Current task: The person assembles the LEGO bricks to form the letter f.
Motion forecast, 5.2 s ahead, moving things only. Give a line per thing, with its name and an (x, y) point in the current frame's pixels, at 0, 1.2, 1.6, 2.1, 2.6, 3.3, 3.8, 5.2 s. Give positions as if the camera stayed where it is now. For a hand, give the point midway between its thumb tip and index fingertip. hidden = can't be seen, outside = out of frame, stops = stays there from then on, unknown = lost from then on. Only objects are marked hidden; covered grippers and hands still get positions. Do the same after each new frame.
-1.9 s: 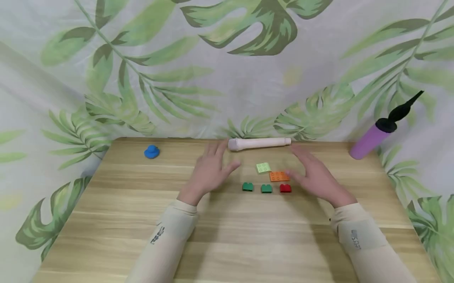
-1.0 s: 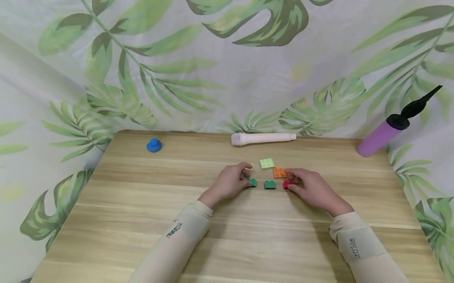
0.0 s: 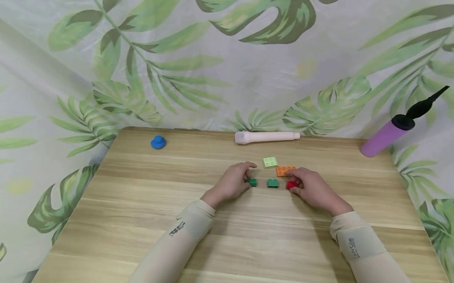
small red LEGO brick: (292, 185) (254, 180) (253, 180) stops
left hand: (245, 175) (242, 176) (240, 179) (239, 183) stops
right hand: (279, 181) (243, 178) (242, 181) (243, 183) (242, 183) (246, 184) (245, 184) (251, 190)

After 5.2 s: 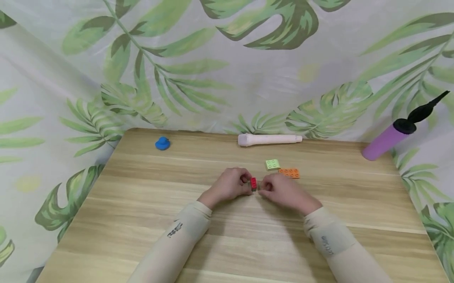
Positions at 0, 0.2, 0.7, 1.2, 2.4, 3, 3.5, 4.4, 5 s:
long orange LEGO plate: (289, 174) (289, 174) (289, 174) (288, 174) (255, 181) stops
right hand: (253, 191) (271, 177) (283, 169) (282, 174) (250, 181) (250, 182) (251, 182) (249, 180) (270, 181)

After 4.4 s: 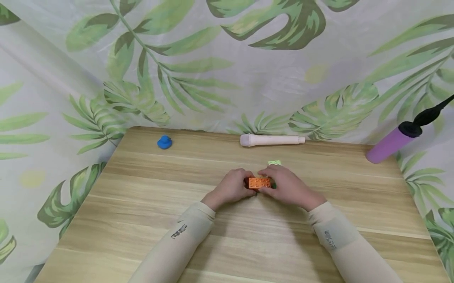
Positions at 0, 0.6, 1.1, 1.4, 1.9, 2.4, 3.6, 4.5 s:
small dark green LEGO brick: (274, 185) (274, 185) (278, 186) (278, 185) (281, 178) (283, 174) (260, 171) (260, 171)
right hand: (251, 181) (272, 183) (268, 183) (269, 186) (272, 179) (272, 174) (270, 174) (250, 170)

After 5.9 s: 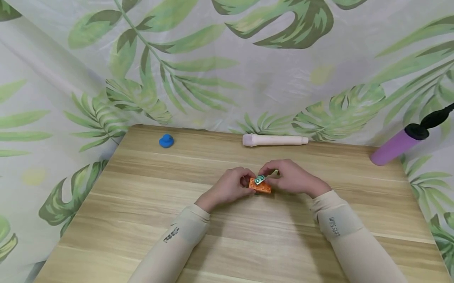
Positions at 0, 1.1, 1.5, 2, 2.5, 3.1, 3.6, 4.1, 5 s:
light green square LEGO plate: (278, 166) (278, 166) (278, 166) (278, 166) (278, 166) (278, 166) (280, 167) (271, 171) (260, 180)
right hand: (254, 178) (250, 181) (249, 183) (248, 184) (249, 184) (275, 166) (270, 165) (263, 171) (254, 181)

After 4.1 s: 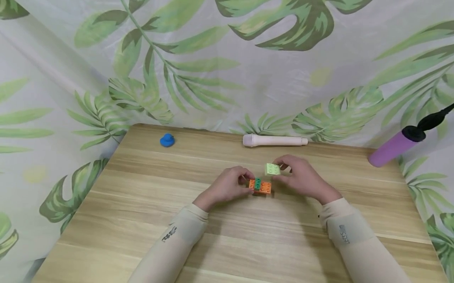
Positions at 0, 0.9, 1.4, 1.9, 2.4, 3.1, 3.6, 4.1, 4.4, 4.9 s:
light green square LEGO plate: (272, 169) (263, 178) (263, 180) (263, 180) (263, 181) (263, 182) (263, 182) (264, 175) (265, 171) (270, 175)
right hand: (264, 171) (254, 181) (254, 182) (255, 183) (254, 184) (254, 186) (254, 185) (260, 178) (261, 176) (264, 179)

